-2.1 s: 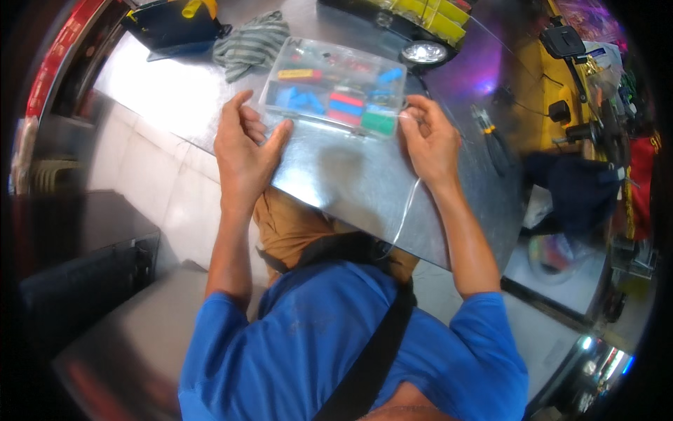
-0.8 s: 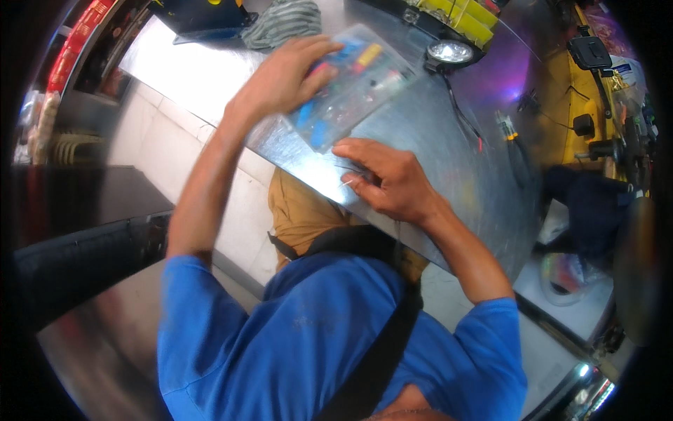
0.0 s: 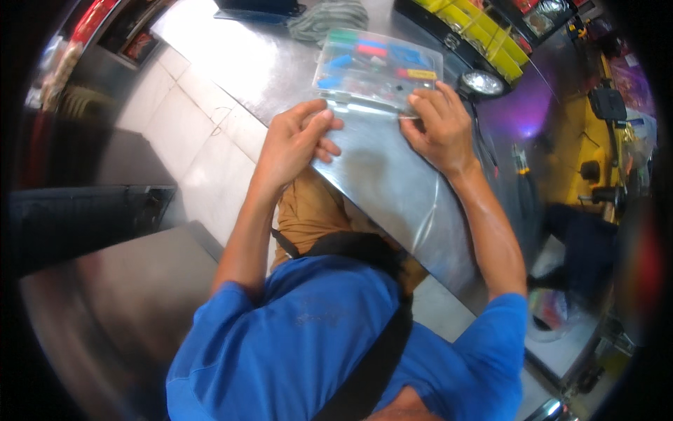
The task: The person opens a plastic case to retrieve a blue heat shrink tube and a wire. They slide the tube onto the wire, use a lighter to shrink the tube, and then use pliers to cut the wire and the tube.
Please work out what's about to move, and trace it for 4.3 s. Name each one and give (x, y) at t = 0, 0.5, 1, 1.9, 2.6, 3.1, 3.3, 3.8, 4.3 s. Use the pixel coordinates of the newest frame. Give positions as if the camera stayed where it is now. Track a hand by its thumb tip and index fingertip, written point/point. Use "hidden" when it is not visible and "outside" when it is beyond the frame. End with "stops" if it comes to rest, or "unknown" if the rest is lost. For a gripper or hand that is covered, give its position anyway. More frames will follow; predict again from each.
clear plastic compartment case: (379, 72) (371, 65) (374, 64) (381, 58) (381, 62) (379, 58) (377, 54) (381, 51) (389, 54)
thin white wire: (434, 200) (421, 200) (425, 192) (439, 189) (443, 133) (442, 116) (435, 100) (437, 93) (444, 104)
left hand: (324, 108)/(327, 114) (326, 70)/(320, 88) (331, 66)/(323, 77) (337, 61)/(337, 59) (363, 52)/(369, 45) (351, 49)/(359, 43) (350, 51)/(358, 48) (383, 55)/(392, 53) (388, 69)/(406, 70)
right hand: (408, 117)/(412, 99) (391, 115)/(392, 95) (394, 109)/(395, 103) (416, 95)/(415, 76) (443, 32)/(448, 20) (448, 40)/(453, 26) (451, 35)/(457, 22) (457, 34)/(457, 18) (448, 33)/(448, 17)

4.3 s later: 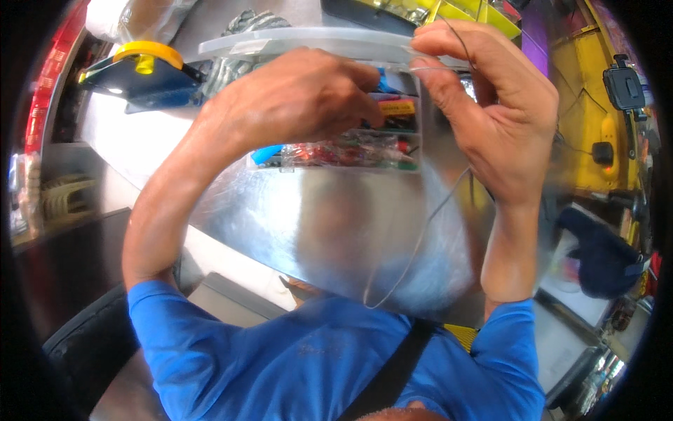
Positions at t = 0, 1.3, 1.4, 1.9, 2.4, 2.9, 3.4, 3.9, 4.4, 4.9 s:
clear plastic compartment case: (342, 121) (354, 110) (354, 110) (357, 112) (353, 118) (348, 111) (337, 111) (341, 91) stops
thin white wire: (436, 213) (448, 216) (448, 216) (454, 211) (452, 209) (443, 213) (432, 272) (474, 279) (484, 265) (505, 278)
blue heat shrink tube: hidden (334, 110) (331, 107) hidden hidden hidden hidden (373, 166) (449, 164) (498, 173)
yellow heat shrink tube: hidden hidden hidden hidden hidden hidden hidden (451, 213) (491, 248) (491, 248)
left hand: (348, 122)/(373, 116) (313, 109)/(300, 112) (301, 100)/(287, 103) (349, 110)/(362, 102) (355, 121)/(367, 112) (349, 115)/(354, 105) (372, 256)/(380, 253) (397, 176)/(396, 172) (443, 185)/(452, 175) (499, 184)/(508, 164)
right hand: (427, 66)/(422, 37) (432, 62)/(439, 43) (435, 62)/(440, 45) (430, 58)/(440, 49) (427, 57)/(433, 46) (412, 63)/(415, 46) (393, 181)/(398, 163) (507, 212)/(493, 204) (526, 187)/(505, 187) (534, 220)/(519, 215)

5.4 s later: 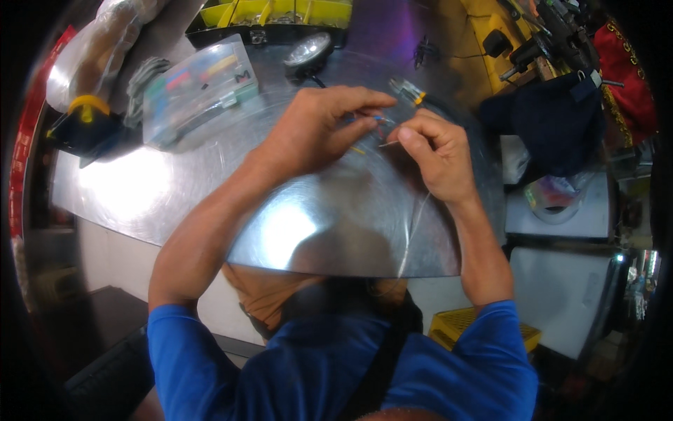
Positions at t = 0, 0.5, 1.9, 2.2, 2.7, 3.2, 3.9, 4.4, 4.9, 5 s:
thin white wire: (423, 205) (423, 205) (427, 202) (425, 192) (427, 193) (423, 198) (431, 207) (426, 190) stops
blue heat shrink tube: (376, 119) (374, 120) (366, 125) (369, 129) (372, 122) (390, 106) (378, 124) (367, 120) (371, 129) (377, 133)
left hand: (374, 125)/(388, 99) (371, 127)/(390, 101) (372, 135)/(394, 95) (374, 139)/(397, 100) (376, 133)/(378, 79) (374, 131)/(378, 121) (382, 139)/(386, 120) (379, 132)/(376, 122) (383, 143)/(380, 130) (380, 142)/(378, 131)
right hand: (398, 133)/(390, 138) (397, 134)/(390, 138) (399, 133)/(401, 111) (393, 133)/(396, 113) (393, 132)/(384, 131) (402, 114)/(392, 120) (392, 129)/(388, 133) (397, 136)/(396, 110) (393, 143)/(388, 106) (397, 142)/(390, 107)

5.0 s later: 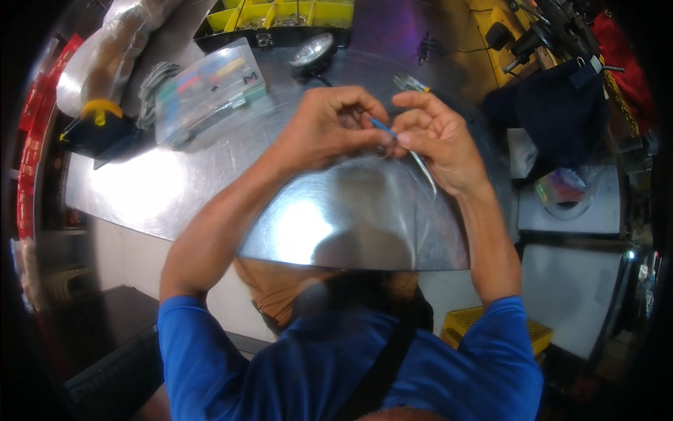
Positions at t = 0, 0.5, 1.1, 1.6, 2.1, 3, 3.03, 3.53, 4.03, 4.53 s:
thin white wire: (432, 186) (438, 198) (438, 193) (447, 199) (437, 196) (433, 200) stops
blue heat shrink tube: (382, 127) hidden hidden hidden hidden hidden hidden hidden hidden (414, 154)
left hand: (385, 136)/(382, 126) (383, 144)/(381, 135) (378, 125)/(376, 115) (378, 132)/(378, 125) (378, 121)/(377, 116) (377, 120)/(376, 113) (377, 120)/(376, 113) (375, 121)/(373, 119) (378, 124)/(376, 119) (376, 128)/(384, 122)
right hand: (401, 135)/(394, 102) (394, 136)/(384, 135) (392, 127)/(393, 133) (418, 113)/(415, 118) (400, 113)/(397, 112) (390, 123)/(388, 118) (390, 123)/(388, 118) (389, 122)/(384, 118) (392, 121)/(390, 119) (393, 124)/(391, 129)

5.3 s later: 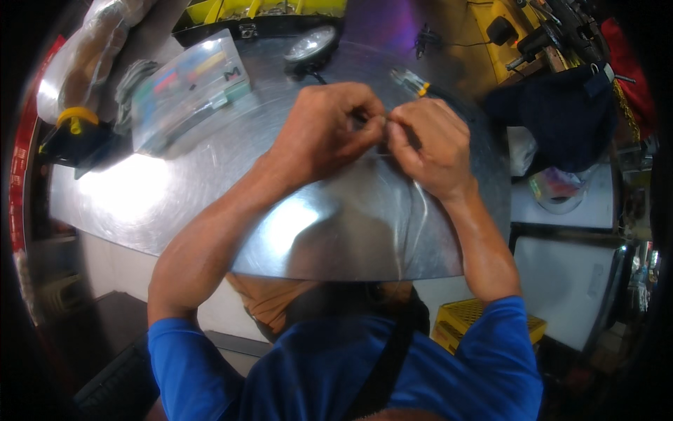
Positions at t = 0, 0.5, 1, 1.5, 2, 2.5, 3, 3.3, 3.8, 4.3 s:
thin white wire: (425, 208) (430, 212) (419, 215) (413, 212) (416, 216) (398, 207) (417, 218) (418, 218) (424, 216) (428, 217)
small black LED lamp with cable: (311, 47) (316, 48) (320, 54) (321, 47) (322, 53) (334, 49) (337, 59) (337, 48) (347, 56) (342, 63)
left hand: (374, 124)/(372, 119) (373, 129)/(368, 123) (376, 132)/(371, 132) (373, 128)/(371, 121) (372, 128)/(367, 129) (371, 137)/(372, 128) (381, 138)/(372, 136) (378, 147)/(385, 138) (378, 135)/(369, 132) (374, 135)/(367, 140)
right hand: (395, 123)/(397, 118) (390, 134)/(391, 119) (393, 134)/(396, 132) (391, 137)/(396, 121) (390, 132)/(392, 125) (388, 149)/(385, 138) (389, 137)/(393, 132) (392, 149)/(390, 152) (394, 138)/(396, 128) (390, 142)/(390, 131)

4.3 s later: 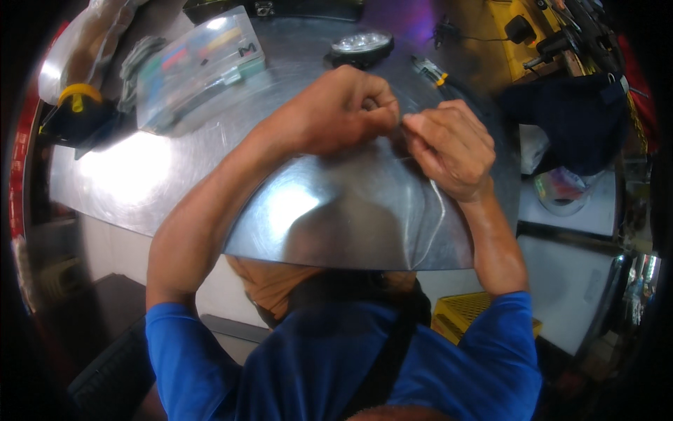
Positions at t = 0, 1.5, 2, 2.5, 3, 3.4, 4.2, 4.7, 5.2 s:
thin white wire: (442, 207) (432, 209) (430, 212) (429, 215) (431, 216) (430, 213) (444, 201) (437, 221) (435, 225)
small black LED lamp with cable: (361, 46) (378, 28) (371, 31) (369, 35) (369, 34) (367, 35) (391, 29) (379, 41) (379, 53)
left hand: (391, 121)/(384, 126) (384, 121)/(395, 110) (383, 128)/(384, 120) (379, 135)/(379, 129) (374, 136)/(377, 129) (367, 140)/(373, 132) (387, 136)/(390, 130) (375, 141)/(379, 133) (373, 146)/(375, 140)
right hand: (407, 129)/(409, 118) (406, 121)/(405, 112) (402, 130)/(405, 120) (398, 135)/(400, 128) (398, 136)/(400, 128) (398, 140)/(400, 134) (401, 136)/(399, 138) (394, 146)/(399, 139) (391, 148)/(397, 141)

